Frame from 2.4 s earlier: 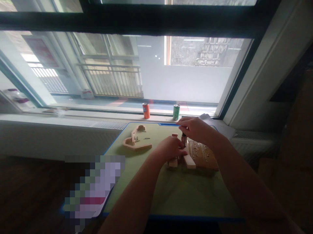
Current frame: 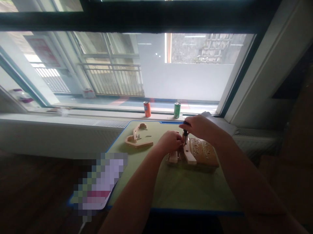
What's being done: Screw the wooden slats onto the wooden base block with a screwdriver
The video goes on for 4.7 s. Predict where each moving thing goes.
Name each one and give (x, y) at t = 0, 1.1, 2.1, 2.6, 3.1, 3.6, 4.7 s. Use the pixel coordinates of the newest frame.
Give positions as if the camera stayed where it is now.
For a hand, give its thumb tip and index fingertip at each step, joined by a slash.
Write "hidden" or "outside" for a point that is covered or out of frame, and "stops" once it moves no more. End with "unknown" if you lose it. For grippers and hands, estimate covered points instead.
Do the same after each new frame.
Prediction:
black-handled screwdriver: (186, 132) (188, 132) (204, 144) (205, 145) (207, 115) (209, 131) (202, 158)
left hand: (180, 142)/(185, 143) (181, 141)/(185, 142) (180, 141)/(185, 142) (179, 141)/(186, 142) (174, 133)/(176, 138) (160, 133)/(154, 137) (158, 139)/(159, 140)
right hand: (181, 126)/(188, 128) (181, 127)/(193, 127) (195, 131)/(205, 136) (196, 132)/(207, 138) (214, 111)/(212, 113) (218, 127)/(213, 131) (194, 151)/(200, 155)

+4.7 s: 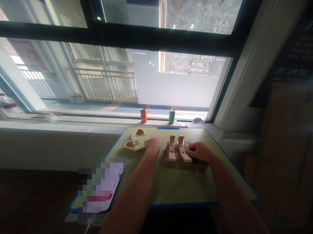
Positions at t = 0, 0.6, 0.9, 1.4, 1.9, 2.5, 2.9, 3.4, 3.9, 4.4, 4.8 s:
black-handled screwdriver: (195, 158) (196, 159) (196, 160) (196, 160) (196, 161) (200, 153) (204, 156) (201, 155) (199, 157) (197, 158) (199, 156)
left hand: (155, 143)/(157, 144) (170, 139)/(171, 140) (176, 149)/(179, 153) (177, 149)/(179, 152) (177, 150)/(180, 153) (179, 140)/(179, 140) (177, 139)/(179, 137) (183, 146)/(185, 142) (184, 147)/(186, 142) (183, 143)/(183, 142) (181, 141)/(182, 142)
right hand: (188, 152)/(194, 155) (188, 153)/(193, 156) (188, 153)/(193, 155) (187, 153)/(192, 156) (187, 154)/(192, 155) (196, 141)/(201, 146) (194, 142)/(199, 149) (191, 145)/(193, 147) (187, 146)/(186, 146) (187, 145)/(186, 147) (187, 146)/(191, 151)

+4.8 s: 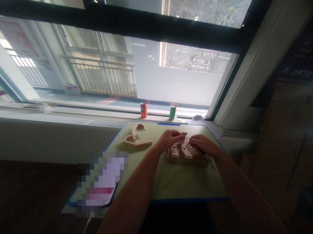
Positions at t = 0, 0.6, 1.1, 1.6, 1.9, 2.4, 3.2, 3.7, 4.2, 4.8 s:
black-handled screwdriver: (202, 153) (199, 154) (199, 153) (199, 153) (199, 153) (199, 152) (187, 128) (186, 133) stops
left hand: (185, 138)/(184, 138) (182, 143)/(185, 144) (181, 148)/(185, 145) (183, 149)/(185, 149) stops
right hand: (190, 142)/(194, 147) (185, 147)/(184, 150) (185, 148)/(184, 149) (185, 149)/(184, 149) (185, 149)/(184, 149) (185, 148)/(184, 148) (181, 111)/(189, 116) (179, 119)/(187, 122) stops

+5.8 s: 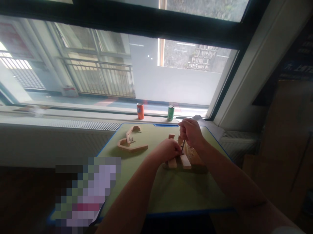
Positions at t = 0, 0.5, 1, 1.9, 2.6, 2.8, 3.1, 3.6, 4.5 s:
black-handled screwdriver: (184, 140) (194, 149) (192, 149) (197, 161) (197, 162) (196, 162) (195, 161) (196, 162) (216, 167)
curved wooden slat with holes: (184, 158) (184, 158) (184, 158) (184, 157) (184, 157) (184, 157) (184, 156) (185, 156) (188, 151)
left hand: (181, 153)/(182, 153) (182, 153)/(183, 152) (181, 153)/(183, 153) (181, 153)/(182, 154) (180, 153)/(183, 153) (181, 153)/(183, 153) (181, 153)/(183, 153) (180, 153)/(183, 152) (176, 151)/(184, 150)
right hand: (179, 124)/(187, 128) (186, 146)/(186, 148) (184, 152)/(183, 153) (182, 153)/(181, 154) (181, 151)/(181, 154) (181, 150)/(182, 154) (181, 150)/(182, 154) (182, 150)/(183, 153) (202, 151)/(202, 153)

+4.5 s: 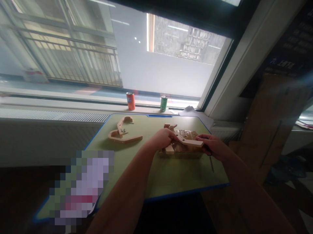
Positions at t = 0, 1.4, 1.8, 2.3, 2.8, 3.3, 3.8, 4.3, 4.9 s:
black-handled screwdriver: (209, 153) (193, 147) (193, 148) (193, 150) (192, 151) (193, 151) (189, 138) (185, 124) (182, 126)
curved wooden slat with holes: (183, 140) (181, 144) stops
left hand: (171, 140)/(179, 140) (169, 140)/(178, 140) (169, 140)/(178, 140) (171, 139)/(179, 140) (176, 142)/(179, 143) (178, 142)/(180, 143) (180, 143)/(180, 142) stops
right hand: (197, 139)/(197, 141) (179, 138)/(180, 143) (178, 141)/(178, 143) (177, 141)/(179, 143) stops

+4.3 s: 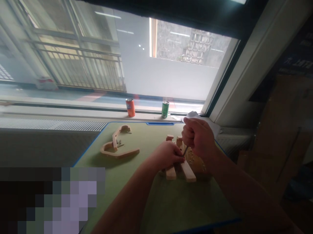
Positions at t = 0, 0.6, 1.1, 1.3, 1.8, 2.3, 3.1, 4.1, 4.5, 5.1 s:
left hand: (185, 161)/(183, 160) (183, 161)/(182, 160) (183, 161)/(181, 160) (184, 161)/(181, 160) (185, 160)/(182, 161) (185, 160)/(183, 162) (186, 161)/(183, 160) (178, 149)/(179, 151) (200, 185)/(185, 174) (196, 181)/(199, 178)
right hand: (184, 120)/(193, 134) (175, 136)/(183, 144) (176, 134)/(184, 143) (176, 134)/(184, 142) (178, 132)/(187, 143) (178, 132)/(186, 141) (176, 133)/(184, 141) (193, 138)/(186, 130) (188, 135)/(181, 130) (195, 136)/(186, 133)

